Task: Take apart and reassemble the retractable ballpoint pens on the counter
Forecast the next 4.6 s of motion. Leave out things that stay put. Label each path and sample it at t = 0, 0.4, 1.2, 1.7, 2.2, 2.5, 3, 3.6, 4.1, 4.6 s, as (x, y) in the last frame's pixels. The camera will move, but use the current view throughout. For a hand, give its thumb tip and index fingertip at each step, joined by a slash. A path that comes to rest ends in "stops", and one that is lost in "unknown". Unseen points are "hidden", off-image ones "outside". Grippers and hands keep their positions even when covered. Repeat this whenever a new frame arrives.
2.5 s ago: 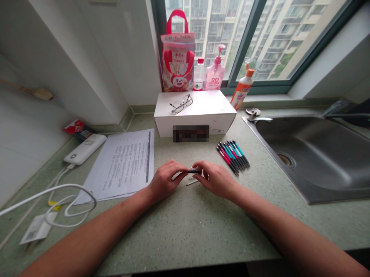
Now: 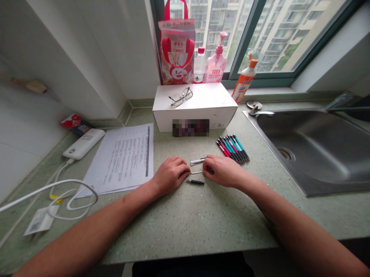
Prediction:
white pen barrel: (198, 161) (198, 161) (197, 162) (199, 162) (196, 164) (195, 165) (198, 157) (206, 149) (198, 157) (203, 150)
thin white ink refill: (197, 172) (197, 172) (197, 171) (197, 171) (197, 171) (197, 171) (197, 171) (190, 154) (189, 158) (193, 147)
left hand: (190, 172)/(189, 173) (189, 171)/(187, 172) (190, 168)/(190, 165) (190, 167)/(189, 166) (188, 166)/(188, 167) (189, 166)/(187, 167) (191, 168)/(189, 165) (180, 158)/(180, 158) (183, 159)/(182, 161) (191, 170)/(187, 164)
right hand: (206, 170)/(207, 173) (206, 170)/(207, 172) (195, 165)/(196, 162) (200, 161)/(201, 162) (199, 163)/(200, 164) (196, 164)/(196, 165) (198, 158)/(197, 157) (209, 151)/(203, 148) (200, 159)/(195, 158) (206, 155)/(198, 148)

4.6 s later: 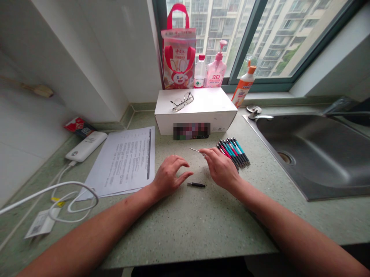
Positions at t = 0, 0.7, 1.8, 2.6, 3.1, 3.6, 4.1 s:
white pen barrel: (204, 153) (204, 154) (198, 161) (198, 163) stops
black pen grip section: (197, 185) (181, 155) (187, 161) stops
left hand: (192, 172)/(188, 167) (178, 158)/(178, 156) (184, 162)/(185, 163) (185, 163)/(185, 163) (186, 164)/(186, 165) (186, 164)/(187, 161) (186, 164)/(185, 162)
right hand: (207, 158)/(199, 151) (210, 157)/(200, 152) (203, 164)/(192, 161) (200, 164)/(193, 163) stops

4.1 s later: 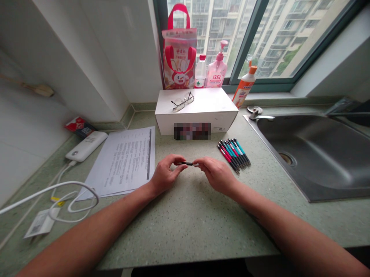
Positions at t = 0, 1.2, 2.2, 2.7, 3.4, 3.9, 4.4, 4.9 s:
white pen barrel: (197, 165) (197, 165) (198, 166) (199, 156) (198, 155) (205, 157) hidden hidden
black pen grip section: (186, 163) (187, 164) (188, 164) (186, 164) (185, 164) (196, 170) hidden hidden
bunch of colored retractable pens: (234, 154) (234, 154) (234, 154) (234, 154) (234, 154) (234, 154) (229, 150) (228, 149)
left hand: (186, 165)/(185, 162) (186, 164)/(186, 163) (184, 165)/(187, 165) (185, 168)/(186, 165) (184, 167)/(185, 165) (189, 172)/(189, 165) (187, 170)/(189, 164) (186, 169)/(189, 165)
right hand: (200, 165)/(193, 165) (199, 165)/(194, 165) (197, 163)/(195, 164) (205, 152)/(202, 145) (204, 154)/(203, 140) (206, 152)/(201, 145) (222, 146)/(233, 138) (228, 153)/(231, 146)

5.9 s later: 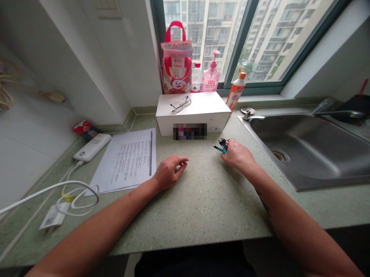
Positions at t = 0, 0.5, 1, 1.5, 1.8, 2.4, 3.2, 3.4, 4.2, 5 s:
bunch of colored retractable pens: (223, 147) (210, 150) (205, 157) (199, 158) (189, 156) (188, 155) (161, 147) (149, 152) (150, 156) (154, 158)
left hand: (185, 165)/(188, 162) (189, 167)/(190, 158) (216, 166)/(205, 144) (207, 157)/(205, 151) (199, 154)/(192, 151) (197, 155)/(190, 156) (166, 150)/(162, 143) (153, 155)/(148, 149) (159, 158)/(149, 149) (158, 161)/(153, 160)
right hand: (225, 154)/(227, 147) (206, 153)/(206, 142) (193, 160)/(197, 156) (192, 167)/(189, 161) (189, 171)/(186, 154) (198, 160)/(192, 154) (196, 162)/(190, 157) stops

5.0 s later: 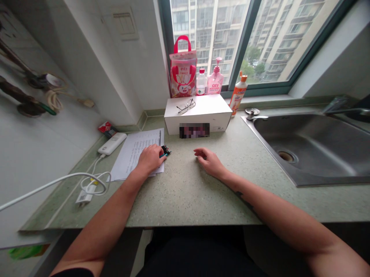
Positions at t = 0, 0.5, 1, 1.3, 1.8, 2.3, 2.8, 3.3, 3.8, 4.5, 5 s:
bunch of colored retractable pens: (162, 152) (161, 150) (154, 156) stops
teal pen barrel: (165, 155) (168, 158) (184, 155) (189, 160) (192, 155) (193, 157) (195, 157) (198, 151) (198, 154) (199, 153) (207, 146)
black pen grip section: hidden hidden (175, 162) (177, 160) (181, 157) (184, 158) (186, 158) (191, 151) (192, 154) (192, 155) (187, 151)
left hand: (165, 156)/(162, 155) (165, 159)/(164, 159) (182, 160)/(182, 156) (185, 162)/(187, 160) (179, 158)/(182, 157) (182, 160)/(186, 157) (183, 161)/(188, 158) (190, 154)/(194, 151) (190, 156)/(194, 155) (192, 157)/(195, 154) (185, 152)/(190, 150)
right hand: (200, 158)/(194, 152) (200, 158)/(194, 153) (190, 164)/(188, 157) (191, 162)/(189, 155) (198, 153)/(196, 155) (196, 156)/(194, 158) (195, 159)/(193, 157) (196, 153)/(194, 150) (198, 156)/(196, 155) (202, 153)/(198, 153) (209, 147)/(204, 146)

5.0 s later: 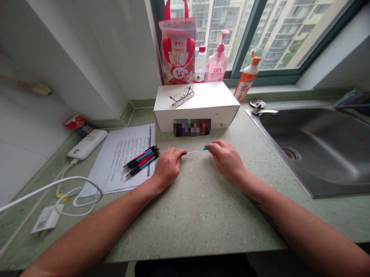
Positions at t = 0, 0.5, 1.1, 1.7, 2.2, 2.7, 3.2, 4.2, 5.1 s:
teal pen barrel: (208, 148) (202, 161) (200, 158) (202, 157) (202, 157) (202, 157) (202, 157) (200, 158) (198, 158)
black pen grip section: (183, 154) (183, 154) (182, 153) (184, 155) (184, 149) (184, 151) (189, 157) stops
thin white ink refill: (194, 152) (192, 153) (192, 151) (199, 152) (195, 157) (197, 156) (199, 166) stops
left hand: (181, 155)/(186, 153) (181, 156)/(186, 154) (180, 155)/(185, 152) (183, 157)/(186, 153) (185, 156)/(188, 155) (186, 157)/(187, 157) (190, 165)/(191, 165) (193, 161)/(192, 162) (193, 162)/(193, 160)
right hand: (210, 149)/(204, 148) (207, 160)/(199, 160) (201, 157)/(198, 156) (208, 151)/(206, 152) (206, 154)/(204, 155) (210, 152)/(208, 156) (208, 165)/(208, 165) (201, 158)/(205, 166) (200, 160)/(200, 162)

